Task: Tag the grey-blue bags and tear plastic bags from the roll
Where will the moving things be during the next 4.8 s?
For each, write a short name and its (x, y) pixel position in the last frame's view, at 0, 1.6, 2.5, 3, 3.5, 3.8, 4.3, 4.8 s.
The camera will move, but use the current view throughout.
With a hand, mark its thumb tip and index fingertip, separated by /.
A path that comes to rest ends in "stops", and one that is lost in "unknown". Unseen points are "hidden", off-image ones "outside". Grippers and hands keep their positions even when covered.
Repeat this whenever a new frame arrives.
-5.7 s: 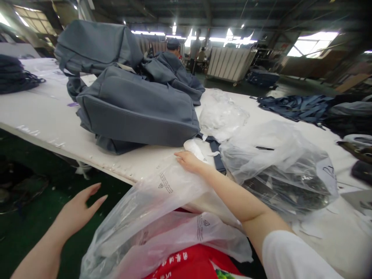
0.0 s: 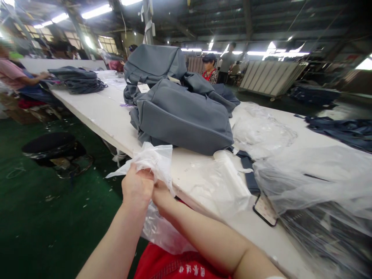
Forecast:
translucent white plastic bag: (152, 170) (189, 209) (147, 187) (171, 207) (185, 199) (185, 215) (159, 209) (170, 208)
right hand: (141, 185)/(142, 184) (196, 179)/(201, 191) (166, 189)/(168, 199) (213, 169)/(211, 178) (189, 167)/(187, 175) (198, 175)/(197, 170) (190, 208)/(183, 207) (190, 196)/(194, 208)

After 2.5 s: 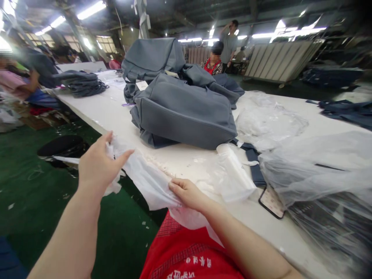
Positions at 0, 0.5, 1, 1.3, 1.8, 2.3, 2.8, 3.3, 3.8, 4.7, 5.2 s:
translucent white plastic bag: (148, 182) (172, 200) (185, 193) (186, 207) (162, 202) (171, 202) (187, 221) (174, 198) (165, 177) (187, 190) (170, 189)
left hand: (137, 150)/(121, 134) (155, 169)/(149, 176) (175, 173)/(166, 167) (178, 175)/(175, 174) (153, 176)/(149, 174) (156, 179)/(149, 160) (178, 178)/(171, 188) (150, 164)/(146, 171) (173, 185)/(165, 158) (176, 165)/(167, 169) (150, 174)/(147, 179)
right hand: (166, 184)/(170, 193) (213, 162)/(212, 171) (187, 161)/(186, 169) (197, 169)/(196, 164) (192, 201)/(186, 200) (191, 190)/(196, 200) (195, 203)/(192, 197) (210, 179)/(208, 187) (188, 178)/(190, 185) (218, 199)/(218, 208) (221, 192)/(218, 199)

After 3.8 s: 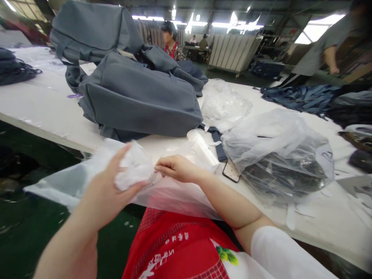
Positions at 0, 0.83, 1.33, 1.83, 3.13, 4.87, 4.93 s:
translucent white plastic bag: (131, 174) (159, 181) (140, 185) (126, 177) (121, 187) (120, 174) (164, 183)
left hand: (140, 180)/(128, 153) (145, 159)/(135, 165) (115, 174)/(113, 181) unknown
right hand: (157, 170)/(160, 175) (189, 182)/(190, 190) (190, 175)/(189, 182) (180, 170)/(180, 174) (193, 173)/(197, 183) (199, 166)/(197, 172) (182, 174)/(181, 177)

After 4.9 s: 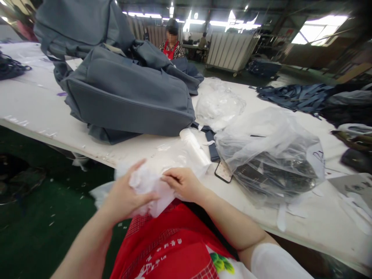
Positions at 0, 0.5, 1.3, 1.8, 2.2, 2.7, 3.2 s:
translucent white plastic bag: (148, 184) (140, 197) (163, 204) (156, 205) (161, 203) (157, 203) (147, 169)
left hand: (150, 187)/(140, 169) (135, 173)/(134, 176) (165, 192)/(162, 200) (162, 190)/(158, 199) (162, 186)/(152, 200) (146, 188)/(139, 201) (128, 160)/(128, 162)
right hand: (167, 174)/(166, 178) (173, 198)/(178, 193) (177, 183)/(178, 190) (172, 190)/(171, 195) (178, 181)/(178, 188) (183, 179)/(179, 184) (168, 204)/(168, 170)

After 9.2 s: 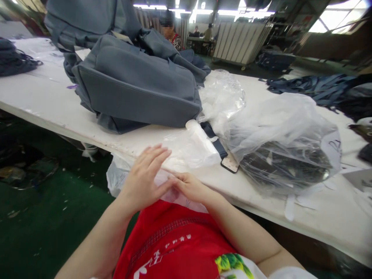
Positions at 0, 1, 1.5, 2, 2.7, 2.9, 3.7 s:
translucent white plastic bag: (166, 190) (159, 175) (129, 186) (150, 192) (162, 197) (156, 192) (130, 176)
left hand: (171, 177)/(169, 156) (11, 158)/(36, 159) (161, 190)/(154, 160) (131, 167)/(131, 170) (169, 172)/(164, 176) (158, 162)/(147, 172) (120, 156)/(119, 164)
right hand: (169, 178)/(170, 191) (203, 158)/(202, 158) unknown

